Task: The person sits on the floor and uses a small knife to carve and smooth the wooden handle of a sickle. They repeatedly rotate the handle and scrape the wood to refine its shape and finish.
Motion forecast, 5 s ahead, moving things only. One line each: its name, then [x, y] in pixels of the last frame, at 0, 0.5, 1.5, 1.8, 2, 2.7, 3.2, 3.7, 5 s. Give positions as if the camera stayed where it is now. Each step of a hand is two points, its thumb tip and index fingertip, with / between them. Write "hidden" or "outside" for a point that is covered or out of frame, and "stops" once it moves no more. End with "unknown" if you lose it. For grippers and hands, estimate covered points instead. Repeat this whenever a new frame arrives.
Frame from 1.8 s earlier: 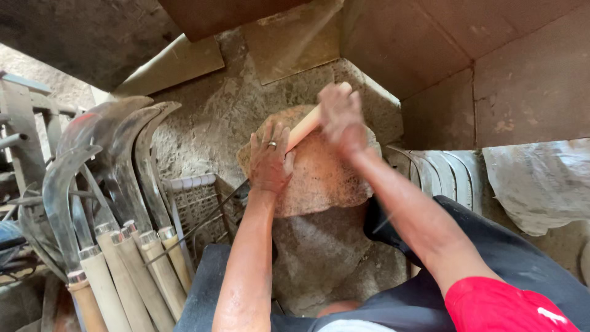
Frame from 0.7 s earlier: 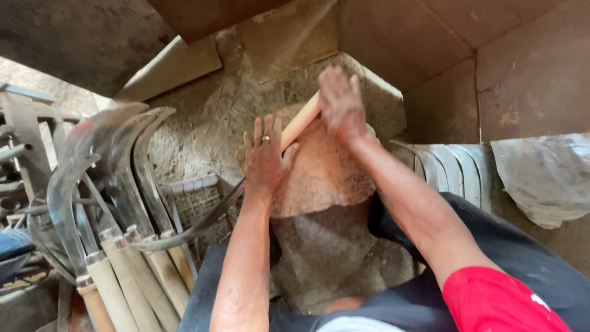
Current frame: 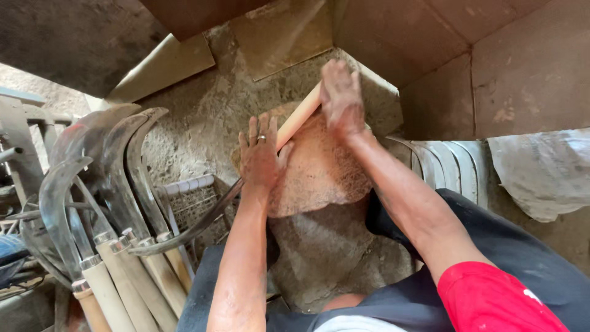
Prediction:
small piece of sandpaper: hidden hidden hidden [286, 157] [330, 103] hidden hidden hidden hidden
left hand: [291, 144]/[272, 119] [286, 150]/[269, 127] [279, 155]/[269, 141] [279, 155]/[269, 140] [280, 153]/[269, 141] [279, 154]/[269, 144] [280, 153]/[268, 139] stops
right hand: [323, 104]/[318, 81] [323, 107]/[321, 75] [296, 141]/[286, 117] [307, 127]/[303, 102] [317, 119]/[317, 91] [325, 117]/[320, 91] [326, 114]/[331, 85] [295, 144]/[292, 119] [322, 114]/[321, 89]

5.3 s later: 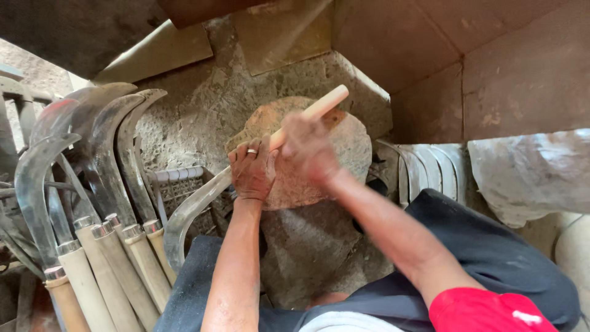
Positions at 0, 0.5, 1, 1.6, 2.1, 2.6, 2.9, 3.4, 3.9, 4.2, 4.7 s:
sickle with pale wooden handle: [274, 142] [275, 141] [275, 140] [275, 141] [274, 142] [277, 142] [276, 141] [273, 143] [270, 149] [271, 152] [276, 158]
small piece of sandpaper: hidden [330, 105] hidden hidden hidden [331, 104] [329, 106] [325, 109] [330, 117] [331, 119] [333, 114]
left hand: [275, 152]/[266, 134] [277, 152]/[268, 134] [276, 153]/[267, 134] [276, 155]/[266, 136] [276, 153]/[267, 135] [278, 152]/[269, 135] [278, 151]/[269, 134] [276, 154]/[266, 133] [278, 157]/[263, 148] [278, 162]/[266, 151] [277, 170]/[268, 159]
right hand: [301, 140]/[295, 115] [324, 118]/[326, 89] [332, 112]/[328, 90] [325, 127]/[336, 94] [311, 127]/[307, 104] [339, 104]/[325, 86] [304, 139]/[296, 115] [323, 118]/[323, 91] [336, 126]/[335, 92] [335, 129]/[337, 96] [323, 136]/[323, 106]

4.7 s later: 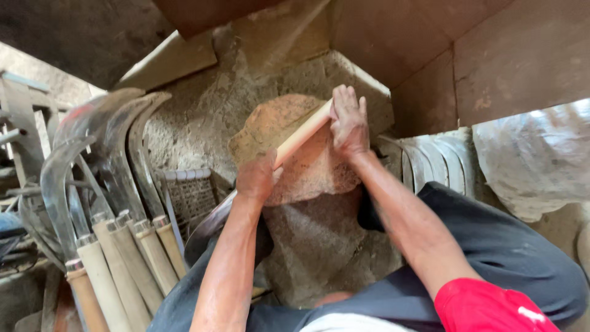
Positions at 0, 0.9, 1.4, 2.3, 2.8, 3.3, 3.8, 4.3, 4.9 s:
sickle with pale wooden handle: [279, 157] [271, 139] [295, 135] [279, 139] [289, 143] [277, 143] [275, 146] stops
small piece of sandpaper: [333, 112] [368, 106] [383, 163] [401, 158] [409, 155] [399, 165] [390, 167] stops
left hand: [281, 169]/[272, 158] [265, 150]/[264, 142] [283, 132]/[290, 128] [359, 155]/[357, 138] [366, 160]/[372, 143] [356, 168]/[357, 156] [353, 165]/[355, 164] [350, 169]/[353, 167] [348, 168]/[350, 167]
right hand: [324, 134]/[323, 104] [371, 110]/[371, 92] [383, 167]/[388, 151] [401, 159]/[395, 148] [406, 163]/[401, 149] [410, 170]/[400, 152] [387, 184]/[392, 160] [392, 181]/[390, 160] [393, 182]/[390, 161]

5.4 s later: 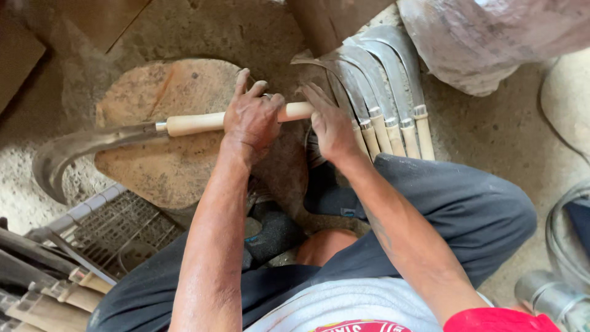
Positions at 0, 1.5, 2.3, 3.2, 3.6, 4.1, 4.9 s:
sickle with pale wooden handle: [175, 126] [179, 130] [181, 136] [182, 138] [183, 138] [179, 129] [181, 147]
small piece of sandpaper: [308, 96] [309, 100] [307, 104] [305, 107] [310, 99] [326, 105] [305, 105]
left hand: [274, 111]/[275, 110] [281, 119]/[278, 105] [285, 112]/[282, 114] [287, 112]/[284, 115] [285, 114]/[284, 113] [277, 122]/[275, 115] [289, 123]/[290, 121]
right hand: [317, 122]/[309, 95] [323, 108]/[306, 95] [316, 125]/[308, 100] [315, 125]/[307, 99] [328, 112]/[314, 96] [338, 115]/[327, 94] [316, 129]/[309, 101]

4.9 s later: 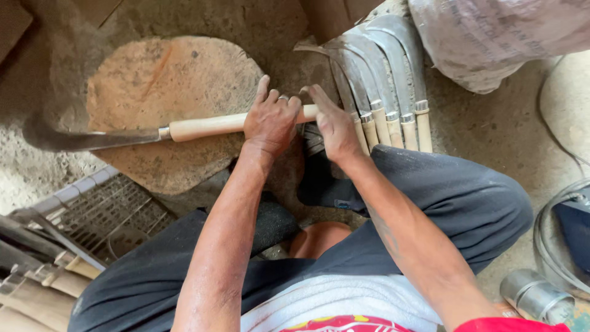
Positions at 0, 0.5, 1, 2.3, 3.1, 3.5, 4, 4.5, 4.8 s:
small piece of sandpaper: [308, 93] [312, 104] [310, 101] [306, 91] [316, 101] [309, 93] [312, 121] [312, 92] [312, 98]
right hand: [318, 119]/[312, 90] [321, 123]/[316, 93] [318, 125]/[313, 95] [316, 116]/[307, 90] [328, 110]/[313, 96] [328, 112]/[314, 94] [319, 143]/[316, 117] [323, 118]/[318, 92] [323, 113]/[315, 90]

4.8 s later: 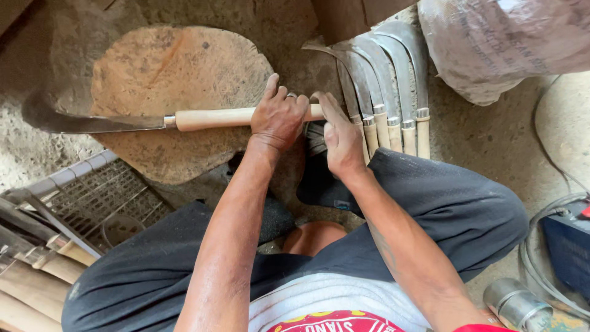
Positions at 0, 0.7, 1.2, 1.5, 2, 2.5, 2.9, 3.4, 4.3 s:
small piece of sandpaper: [317, 98] [317, 81] [331, 117] [319, 105] [316, 97] [324, 111] [345, 115] [322, 114] [323, 136]
right hand: [327, 114]/[321, 90] [323, 105]/[320, 76] [344, 135]/[340, 108] [334, 128]/[331, 99] [329, 127]/[324, 102] [335, 124]/[324, 102] [355, 140]/[347, 115] [330, 129]/[323, 104] [328, 131]/[323, 105]

